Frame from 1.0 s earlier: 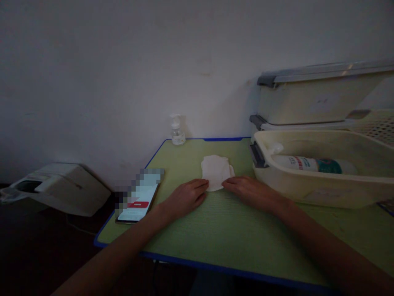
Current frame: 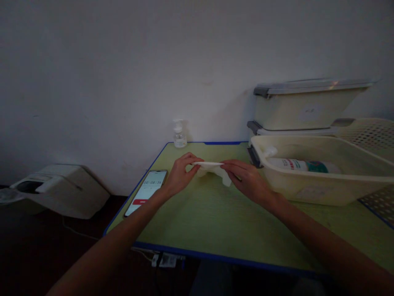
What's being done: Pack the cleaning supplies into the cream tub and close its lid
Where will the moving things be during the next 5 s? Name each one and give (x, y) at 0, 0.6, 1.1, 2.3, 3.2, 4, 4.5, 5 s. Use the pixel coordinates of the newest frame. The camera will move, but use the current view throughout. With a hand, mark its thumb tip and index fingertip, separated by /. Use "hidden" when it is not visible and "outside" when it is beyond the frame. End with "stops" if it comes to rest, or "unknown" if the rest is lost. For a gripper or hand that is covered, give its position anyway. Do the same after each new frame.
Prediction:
pair of white disposable gloves: (212, 169) (216, 209) (214, 197) (214, 193) (215, 193) stops
left hand: (200, 164)/(205, 163) (200, 185)/(203, 170) (199, 179)/(203, 167) (200, 206)/(203, 207) (207, 199)/(205, 207) unknown
right hand: (227, 169)/(218, 167) (232, 184)/(224, 186) (223, 178)/(217, 177) (225, 208)/(227, 214) (226, 214)/(230, 221) (237, 200)/(235, 200) (235, 187)/(230, 188) (231, 184)/(225, 178)

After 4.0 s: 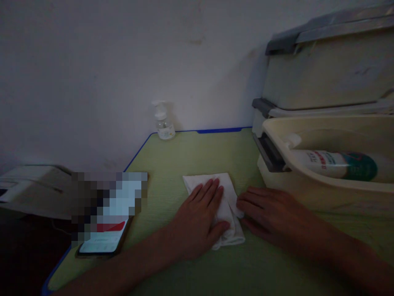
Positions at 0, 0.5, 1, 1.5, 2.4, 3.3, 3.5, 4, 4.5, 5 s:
pair of white disposable gloves: (220, 208) (219, 209) (217, 209) (218, 209) (217, 209) (214, 210) (211, 209) (210, 207) (213, 209) (213, 205)
right hand: (244, 215)/(241, 214) (242, 197)/(233, 198) (235, 192)/(226, 185) (232, 197)/(222, 191) (234, 206)/(221, 202) (232, 233)/(237, 239) (232, 229)/(231, 232) (234, 229)/(230, 231) (230, 192)/(223, 176) (226, 188)/(215, 168)

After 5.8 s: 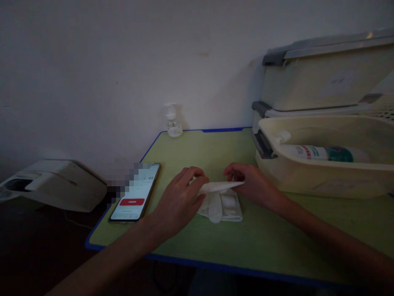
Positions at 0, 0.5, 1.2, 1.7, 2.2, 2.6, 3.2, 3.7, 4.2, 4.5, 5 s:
pair of white disposable gloves: (220, 197) (222, 191) (220, 191) (219, 192) (215, 192) (213, 198) (214, 204) (216, 203) stops
left hand: (201, 189)/(209, 183) (215, 196)/(220, 193) (219, 246)/(223, 207) (237, 254)/(232, 210) (237, 254)/(233, 210) (236, 252)/(232, 211) (239, 275)/(229, 217) (243, 277)/(224, 217) (236, 269)/(219, 228) (238, 270)/(219, 224) (237, 271)/(218, 228)
right hand: (232, 184)/(225, 179) (229, 176)/(225, 168) (229, 177)/(225, 175) (228, 175)/(219, 173) (231, 183)/(217, 186) (233, 201)/(221, 206) (238, 212)/(224, 214) (238, 215)/(224, 215) (236, 217)/(226, 218) (240, 213)/(228, 213) (245, 224)/(227, 221)

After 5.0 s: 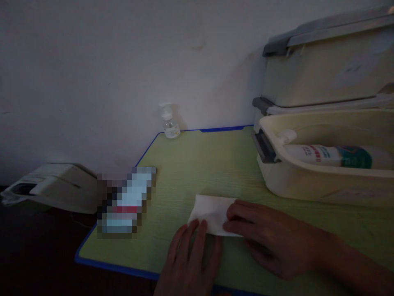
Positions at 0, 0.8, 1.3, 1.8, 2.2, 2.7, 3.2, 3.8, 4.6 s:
pair of white disposable gloves: (215, 215) (220, 218) (220, 215) (216, 217) (218, 211) (223, 206) stops
left hand: (235, 294)/(215, 240) (210, 209)/(211, 211) (206, 213)/(205, 193) (207, 226)/(200, 202) (203, 215)/(202, 200) (199, 202)/(212, 209) (215, 226)/(219, 205) (223, 215)/(219, 209) (215, 214)/(219, 208)
right hand: (244, 238)/(224, 234) (228, 226)/(221, 213) (233, 232)/(220, 195) (232, 235)/(219, 188) (241, 220)/(230, 210) (241, 201)/(233, 209) (235, 224)/(233, 211) (241, 211)/(234, 213) (230, 222)/(229, 225)

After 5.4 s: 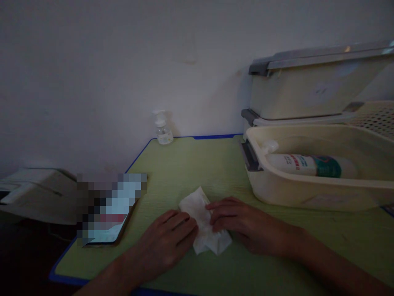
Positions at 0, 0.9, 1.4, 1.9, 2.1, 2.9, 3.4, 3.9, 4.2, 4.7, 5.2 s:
pair of white disposable gloves: (204, 220) (199, 210) (195, 205) (196, 203) (196, 203) (196, 201) (195, 202) (199, 205) (200, 203) (202, 191) (198, 192)
left hand: (195, 237)/(199, 233) (192, 216)/(200, 222) (189, 209)/(192, 211) (185, 200)/(187, 206) (186, 199)/(188, 204) (184, 201)/(189, 201) (181, 202)/(187, 202) (188, 204)/(199, 201) (190, 206)/(199, 202) (194, 195)/(197, 194) (198, 184)/(198, 183)
right hand: (231, 224)/(213, 235) (220, 220)/(204, 211) (201, 198)/(203, 207) (202, 189)/(207, 200) (202, 190)/(205, 199) (201, 191)/(202, 192) (202, 190)/(202, 186) (202, 189)/(196, 194) (201, 190)/(196, 196) (204, 189)/(197, 196) (207, 185)/(206, 189)

